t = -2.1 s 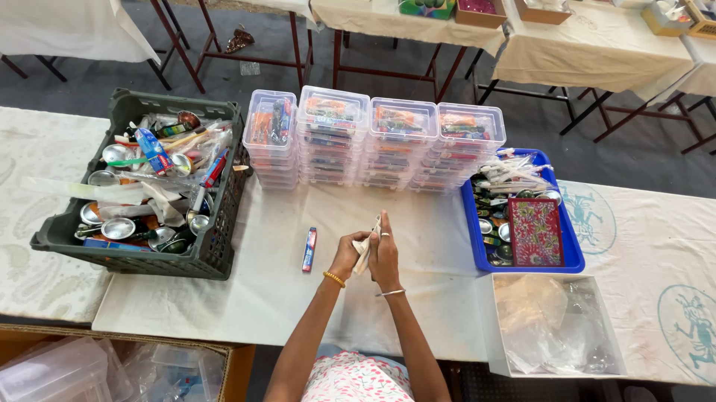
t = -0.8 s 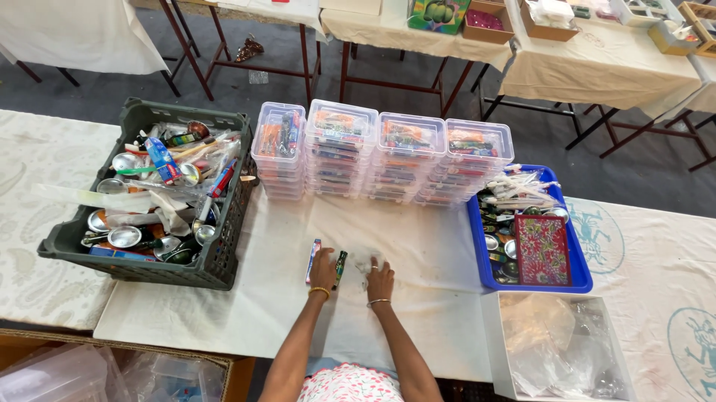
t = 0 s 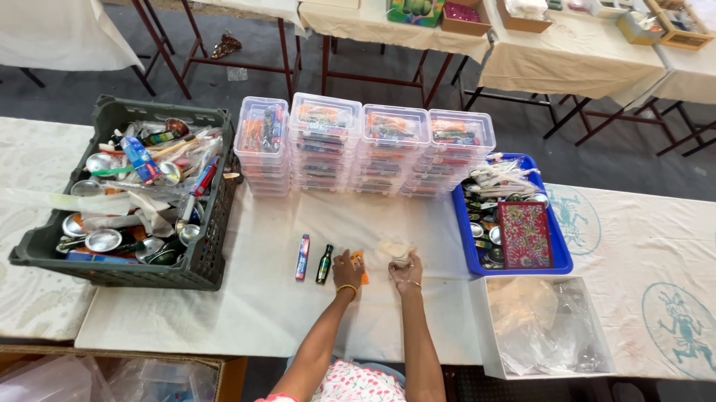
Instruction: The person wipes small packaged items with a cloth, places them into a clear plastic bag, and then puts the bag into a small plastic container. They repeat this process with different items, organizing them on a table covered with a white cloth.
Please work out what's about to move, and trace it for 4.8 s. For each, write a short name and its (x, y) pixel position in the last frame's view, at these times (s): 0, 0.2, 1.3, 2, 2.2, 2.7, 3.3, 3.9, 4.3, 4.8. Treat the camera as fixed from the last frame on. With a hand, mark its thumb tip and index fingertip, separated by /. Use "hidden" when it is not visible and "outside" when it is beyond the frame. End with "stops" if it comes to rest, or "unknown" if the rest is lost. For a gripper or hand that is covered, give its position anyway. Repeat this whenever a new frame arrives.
beige wiping cloth: (395, 251) (412, 255) (403, 223) (388, 224) (377, 222) (389, 228) (376, 236) (417, 228) (371, 240) (376, 250)
small orange packet: (358, 266) (359, 260) (391, 227) (397, 245) (389, 225) (395, 248) (382, 222) (380, 232) (373, 234) (366, 237)
left hand: (361, 266)/(347, 249) (360, 274)/(365, 262) (391, 235)/(386, 215) (394, 252)/(395, 243) (384, 241)/(383, 233) (389, 254)/(391, 250) (375, 240)/(364, 224) (368, 225)/(368, 228) (362, 247)/(370, 238) (361, 231)/(361, 227)
right hand: (413, 250)/(403, 247) (425, 248)/(415, 243) (390, 231)/(392, 227) (409, 218)/(397, 222) (396, 221)/(387, 225) (406, 222)/(394, 223) (381, 227)/(383, 228) (422, 227)/(413, 230) (365, 249)/(374, 227) (380, 227)/(375, 247)

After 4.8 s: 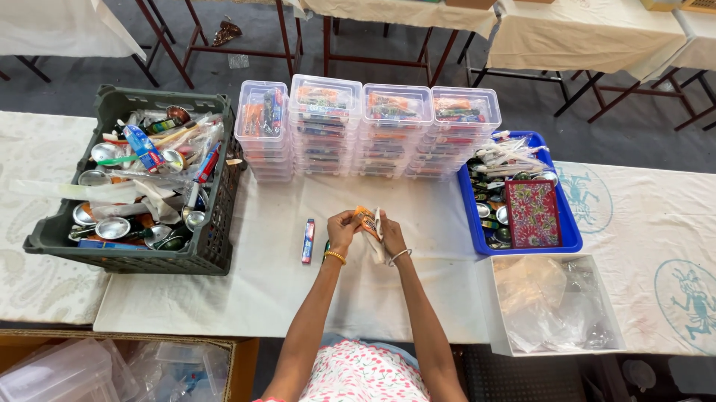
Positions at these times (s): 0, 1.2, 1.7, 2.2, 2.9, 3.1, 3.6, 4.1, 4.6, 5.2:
beige wiping cloth: (378, 234) (390, 230) (397, 220) (389, 223) (414, 206) stops
small orange packet: (367, 221) (381, 233) (379, 236) (378, 239) (367, 249) (365, 253) (378, 251) (376, 252) (375, 250) (367, 255)
clear plastic bag: hidden hidden hidden hidden hidden hidden hidden (578, 298) (578, 283) (434, 225)
left hand: (362, 215)/(362, 212) (381, 245)/(377, 239) (384, 244)/(383, 239) (380, 238)/(381, 238) (350, 257)/(348, 252) (348, 265)/(342, 260) (353, 265)/(346, 266) (351, 270)/(345, 269) (351, 268)/(345, 265) (398, 234)/(394, 224)
right hand: (381, 211)/(377, 231) (406, 219)/(387, 219) (401, 209)/(390, 214) (388, 211)/(382, 219) (483, 221)/(508, 219) (550, 261)/(565, 258) (564, 310)/(605, 312) (565, 307)/(600, 314) (601, 276)/(600, 280) (463, 214)/(456, 210)

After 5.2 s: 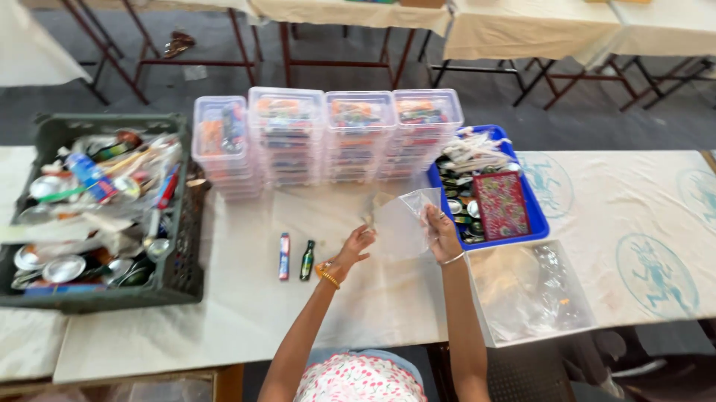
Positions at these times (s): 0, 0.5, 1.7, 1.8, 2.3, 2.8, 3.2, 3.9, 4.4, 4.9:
clear plastic bag: (405, 223) (359, 226) (361, 235) (367, 228) (357, 231) (345, 217) (333, 223) (332, 220) (328, 216) (318, 206)
left hand: (370, 236)/(367, 225) (338, 231)/(334, 232) (348, 235)/(339, 237) (361, 239)/(352, 235) (348, 231)/(345, 231) (371, 253)/(368, 245) (310, 239)/(337, 217) (304, 214)/(312, 202) (306, 216)/(304, 218) (330, 224)/(317, 210)
right hand: (432, 210)/(425, 207) (394, 215)/(407, 207) (362, 237)/(366, 236) (357, 240)/(365, 238) (363, 237)/(367, 236) (363, 220)/(354, 206) (365, 220)/(330, 214) (355, 247)/(349, 239) (343, 225)/(347, 204) (333, 215)/(333, 198)

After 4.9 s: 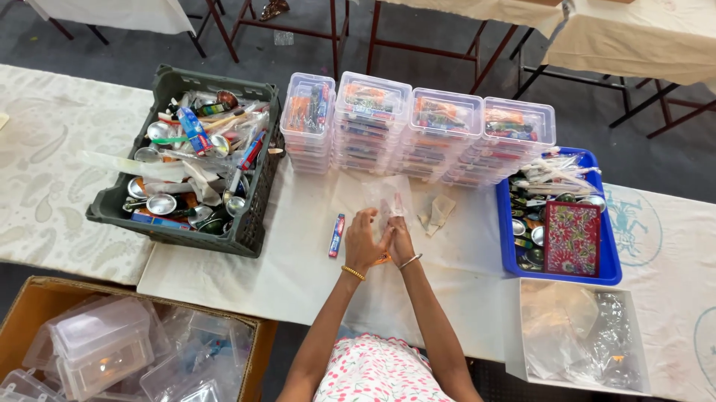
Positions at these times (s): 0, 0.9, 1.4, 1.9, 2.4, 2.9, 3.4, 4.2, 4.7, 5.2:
small dark green bottle: (360, 252) (360, 252) (360, 252) (360, 252) (360, 252) (360, 252) (360, 252) (363, 249) (418, 229) (412, 232)
small blue and red toothpaste box: (337, 236) (346, 246) (418, 243) (397, 249) (385, 203) (360, 207) (357, 207) (333, 204) (341, 204) (351, 206)
clear plastic bag: (377, 204) (344, 194) (357, 197) (364, 202) (387, 205) (374, 205) (376, 207) (357, 194) (364, 192) (375, 195)
left hand: (388, 227)/(378, 211) (345, 184)/(343, 184) (368, 211)/(365, 203) (382, 221)/(379, 219) (400, 251)/(400, 238) (370, 205)/(369, 195) (360, 201)/(368, 199) (345, 202)/(339, 187) (351, 199)/(346, 187) (359, 201)/(356, 190)
right hand: (389, 216)/(391, 198) (348, 240)/(344, 233) (418, 253)/(413, 249) (399, 254)/(405, 245) (394, 227)/(395, 215) (371, 236)/(382, 217) (369, 233)/(374, 219) (366, 250)/(363, 245) (428, 235)/(422, 222) (411, 236)/(415, 226)

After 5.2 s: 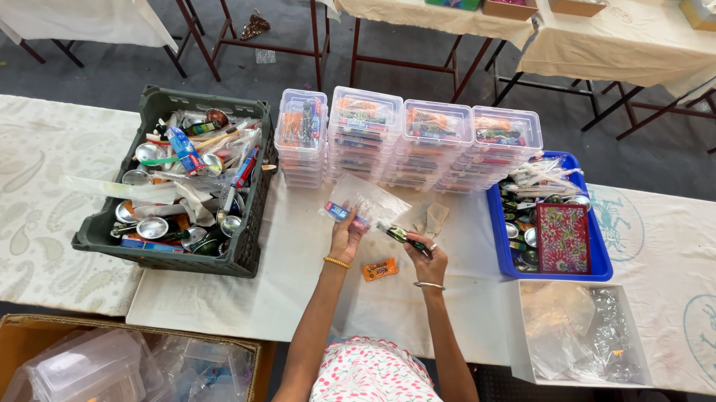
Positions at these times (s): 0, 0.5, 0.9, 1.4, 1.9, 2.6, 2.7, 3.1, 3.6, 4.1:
small dark green bottle: (407, 239) (372, 218) (344, 213) (342, 215) (343, 218) (367, 224) (368, 225) (363, 228) (389, 241) (396, 247)
small blue and red toothpaste box: (346, 216) (359, 221) (335, 220) (334, 224) (337, 226) (359, 232) (360, 233) (353, 234) (374, 242) (382, 245)
small orange packet: (379, 269) (379, 269) (379, 269) (374, 278) (402, 245) (386, 220) (384, 219) (375, 218) (396, 237) (424, 264)
clear plastic bag: (368, 204) (382, 216) (355, 209) (356, 210) (356, 212) (381, 224) (380, 224) (376, 227) (391, 239) (397, 240)
left hand: (352, 211)/(348, 200) (372, 221)/(373, 215) (354, 217)/(351, 210) (350, 216)/(347, 210) (351, 219)/(347, 210) (377, 232)/(376, 226) (377, 233)/(376, 227) (368, 229)/(367, 225) (369, 227)/(385, 237) (391, 226)/(392, 223)
right hand: (406, 243)/(410, 233) (386, 238)/(392, 227) (395, 245)/(393, 239) (377, 286)/(384, 272) (411, 246)/(410, 239) (399, 237)/(401, 227) (397, 239)/(398, 227) (422, 241)/(433, 227) (397, 245)/(403, 238) (411, 226)/(408, 226)

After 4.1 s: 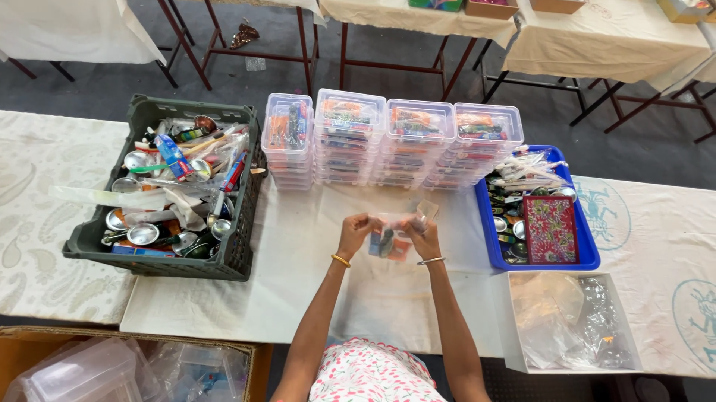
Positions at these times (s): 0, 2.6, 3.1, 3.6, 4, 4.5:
small dark green bottle: (386, 242) (379, 271) (380, 272) (392, 261) (434, 243) (439, 242)
small blue and red toothpaste box: (375, 242) (370, 265) (370, 267) (382, 257) (426, 236) (432, 235)
small orange packet: (398, 249) (383, 280) (384, 279) (401, 268) (441, 253) (453, 252)
clear plastic bag: (389, 237) (384, 270) (385, 271) (398, 262) (439, 246) (445, 241)
small clear plastic container: hidden hidden hidden hidden (369, 240) (388, 248)
right hand: (402, 222)/(399, 223) (389, 256)/(389, 255) (390, 261)/(389, 259) (404, 250)/(401, 247) (448, 236)/(447, 234) (457, 233)/(455, 233)

